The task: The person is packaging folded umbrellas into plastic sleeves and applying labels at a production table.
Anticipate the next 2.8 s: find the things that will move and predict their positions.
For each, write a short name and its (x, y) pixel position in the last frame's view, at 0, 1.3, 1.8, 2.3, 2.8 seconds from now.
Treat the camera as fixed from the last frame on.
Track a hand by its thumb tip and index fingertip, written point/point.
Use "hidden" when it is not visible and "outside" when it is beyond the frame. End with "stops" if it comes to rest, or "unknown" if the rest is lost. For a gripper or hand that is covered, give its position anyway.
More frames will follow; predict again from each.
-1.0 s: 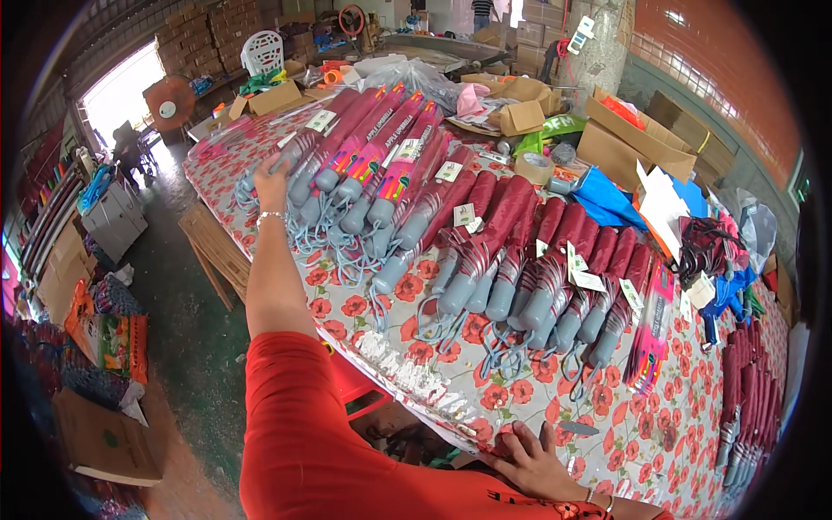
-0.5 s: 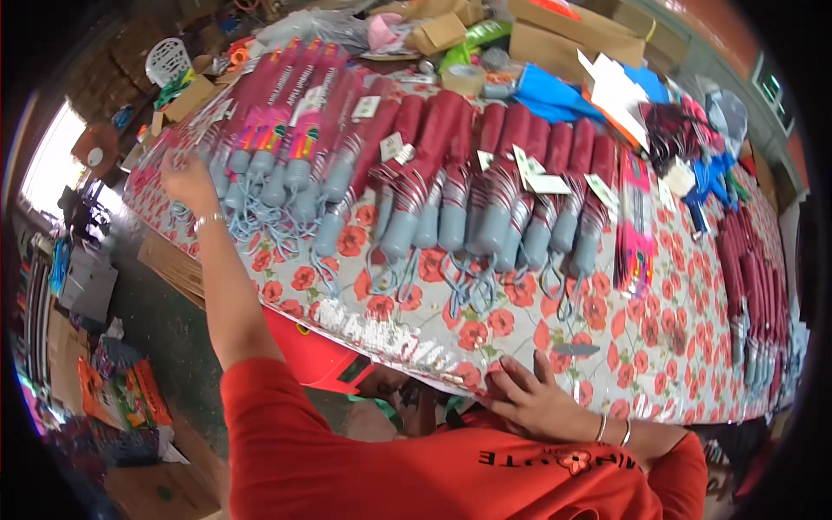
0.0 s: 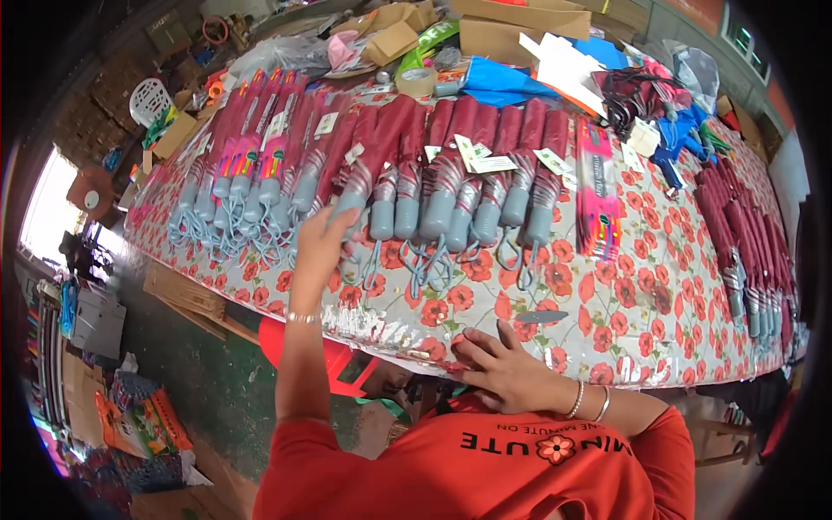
maroon folded umbrella with grey handle: (374, 155) (725, 377) (694, 317) (666, 369) (653, 379)
left hand: (362, 224)/(356, 224) (787, 337)/(796, 326) (687, 249)/(689, 252) (580, 237)/(580, 225) (591, 222)/(583, 223)
right hand: (483, 390)/(459, 368) (707, 378)/(720, 345) (683, 336)/(690, 330) (651, 373)/(657, 363) (634, 384)/(639, 367)

